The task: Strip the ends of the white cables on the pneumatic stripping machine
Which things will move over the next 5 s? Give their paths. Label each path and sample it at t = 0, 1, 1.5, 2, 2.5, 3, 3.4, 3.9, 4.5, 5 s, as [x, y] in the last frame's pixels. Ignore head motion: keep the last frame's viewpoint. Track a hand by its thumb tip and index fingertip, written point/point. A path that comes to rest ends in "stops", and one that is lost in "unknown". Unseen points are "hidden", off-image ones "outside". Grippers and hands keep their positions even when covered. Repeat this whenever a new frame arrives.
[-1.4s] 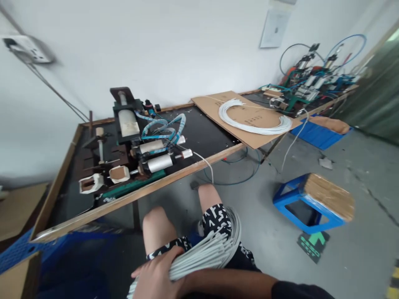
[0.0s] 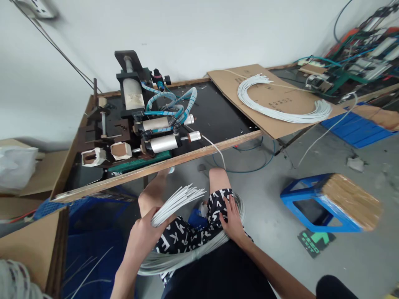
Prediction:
bundle of white cables: [167, 211] [176, 203] [169, 200] [176, 194] [178, 206] [158, 228] [161, 225] [166, 218] [169, 218] [183, 208]
single white cable: hidden hidden hidden hidden [128, 188] [105, 179] [108, 176] [105, 175] [101, 175] [152, 184]
left hand: [166, 214]/[162, 216] [178, 207]/[175, 206] [173, 211]/[171, 191] [165, 198]/[169, 187] [125, 191]/[137, 194] [103, 179]/[120, 180] [109, 175]/[124, 178] [106, 173]/[120, 176] [98, 179]/[114, 184] [162, 203]/[169, 195]
right hand: [222, 211]/[224, 197] [148, 245]/[142, 224] unknown

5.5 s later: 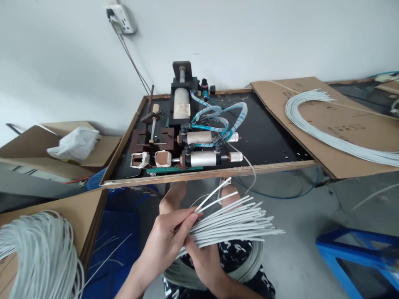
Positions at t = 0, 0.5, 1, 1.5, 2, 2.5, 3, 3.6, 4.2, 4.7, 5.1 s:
bundle of white cables: [212, 230] [210, 230] [207, 237] [208, 234] [207, 236] [208, 239] [212, 237] [210, 237] [211, 236] [209, 234] [212, 231]
single white cable: [198, 209] [192, 209] [148, 181] [150, 179] [149, 179] [197, 197] hidden hidden hidden hidden hidden
single white cable: hidden hidden hidden hidden hidden hidden [158, 189] [151, 181] [148, 180] [199, 196] hidden
left hand: [196, 216]/[203, 216] [186, 216]/[192, 211] [149, 184]/[155, 187] [152, 180]/[158, 186] [151, 179]/[155, 184] [190, 220]/[201, 207] [161, 193]/[166, 193] [152, 183]/[156, 187] [151, 182]/[153, 179] [192, 226]/[198, 202] [201, 218]/[208, 215]
right hand: [182, 231]/[182, 213] [186, 231]/[181, 227] [194, 230]/[187, 232] [195, 229]/[189, 230] [191, 230]/[186, 234] [182, 240]/[177, 240] [192, 233]/[183, 234] [195, 230]/[189, 232] [195, 230]/[188, 231] [183, 238]/[183, 236] [184, 232]/[182, 215]

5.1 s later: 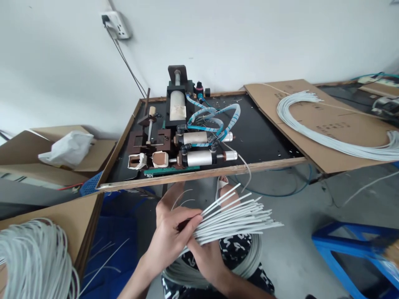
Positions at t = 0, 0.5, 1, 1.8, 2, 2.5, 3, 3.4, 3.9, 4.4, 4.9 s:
bundle of white cables: [211, 228] [210, 226] [207, 230] [208, 232] [207, 234] [209, 238] [213, 231] [207, 234] [208, 230] [207, 235] [213, 232]
single white cable: [204, 213] [201, 215] [147, 186] [147, 179] [147, 177] [190, 194] hidden hidden hidden hidden hidden
single white cable: hidden hidden hidden hidden hidden hidden [186, 198] [148, 187] [148, 182] [147, 185] hidden
left hand: [199, 215]/[206, 212] [199, 221]/[202, 212] [148, 190]/[150, 193] [149, 181]/[152, 183] [152, 179]/[155, 180] [190, 211]/[197, 199] [186, 203]/[190, 208] [151, 187]/[156, 190] [152, 184]/[157, 188] [150, 189]/[156, 189] [204, 223]/[211, 216]
right hand: [183, 230]/[181, 214] [184, 231]/[179, 220] [191, 227]/[186, 230] [193, 227]/[189, 229] [192, 228]/[187, 232] [184, 238]/[180, 241] [190, 229]/[184, 225] [191, 229]/[185, 234] [192, 225]/[187, 230] [187, 234]/[180, 237] [186, 234]/[184, 229]

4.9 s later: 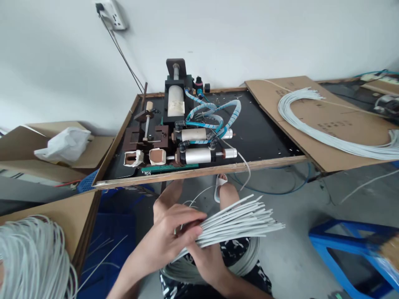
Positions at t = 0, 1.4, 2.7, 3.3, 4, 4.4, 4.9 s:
bundle of white cables: [211, 231] [203, 234] [214, 229] [211, 228] [207, 232] [207, 230] [208, 229]
single white cable: hidden hidden hidden hidden [148, 186] [144, 177] [144, 175]
left hand: [201, 223]/[208, 215] [147, 190]/[151, 193] [209, 226]/[216, 220] [205, 228]/[207, 221] [151, 189]/[158, 189] [147, 177]/[154, 179] [147, 176]/[154, 178]
right hand: [183, 233]/[181, 228] [187, 229]/[183, 233] [183, 234]/[183, 219] [180, 236]/[183, 226] [191, 227]/[186, 231] [190, 224]/[186, 227] [191, 222]/[187, 225]

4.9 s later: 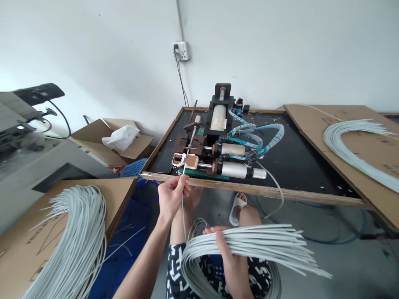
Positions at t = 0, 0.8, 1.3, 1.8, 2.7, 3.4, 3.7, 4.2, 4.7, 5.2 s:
bundle of white cables: [233, 243] [233, 243] [239, 245] [235, 247] [232, 246] [234, 249] [234, 249] [234, 253] [233, 256] [235, 254]
single white cable: [184, 174] [186, 186] hidden hidden hidden hidden hidden hidden hidden hidden
single white cable: hidden hidden hidden [232, 221] [181, 181] [184, 175] [184, 175] [183, 179] [216, 207] hidden
single white cable: hidden hidden hidden hidden [222, 231] [225, 233] [226, 233] [223, 236] [229, 232] [186, 185]
left hand: [187, 175]/[190, 179] [186, 187]/[191, 188] [236, 236]/[242, 238] [230, 223]/[232, 233] [184, 185]/[180, 188] [188, 176]/[184, 180] [187, 176]/[185, 179] [186, 182]/[186, 183] [227, 228]/[232, 237] [189, 187]/[191, 189]
right hand: [219, 229]/[211, 232] [216, 231]/[208, 234] [209, 241]/[207, 229] [211, 237]/[209, 224] [218, 233]/[210, 236] [219, 235]/[216, 237] [221, 236]/[215, 236] [216, 240]/[209, 242] [205, 246]/[204, 239] [220, 240]/[211, 241]

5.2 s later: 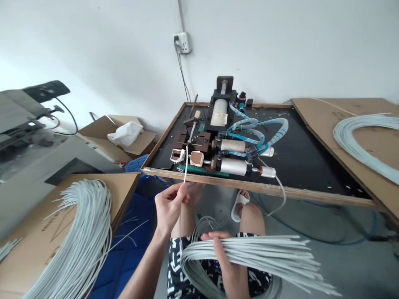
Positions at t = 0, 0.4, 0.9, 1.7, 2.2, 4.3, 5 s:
bundle of white cables: [231, 251] [235, 250] [235, 249] [232, 246] [231, 241] [229, 241] [234, 241]
single white cable: [185, 182] [182, 175] [180, 175] [217, 203] hidden hidden hidden
single white cable: hidden hidden hidden hidden [228, 218] [199, 202] [208, 199]
left hand: [187, 184]/[189, 186] [185, 178]/[187, 186] [183, 177]/[186, 188] [214, 214]/[220, 203] [228, 223]/[228, 234] [199, 208]/[199, 198] [231, 234]/[227, 247]
right hand: [217, 237]/[208, 237] [221, 236]/[213, 236] [221, 235]/[213, 235] [207, 236]/[202, 239] [201, 234]/[201, 221] [207, 232]/[201, 230] [202, 236]/[204, 221]

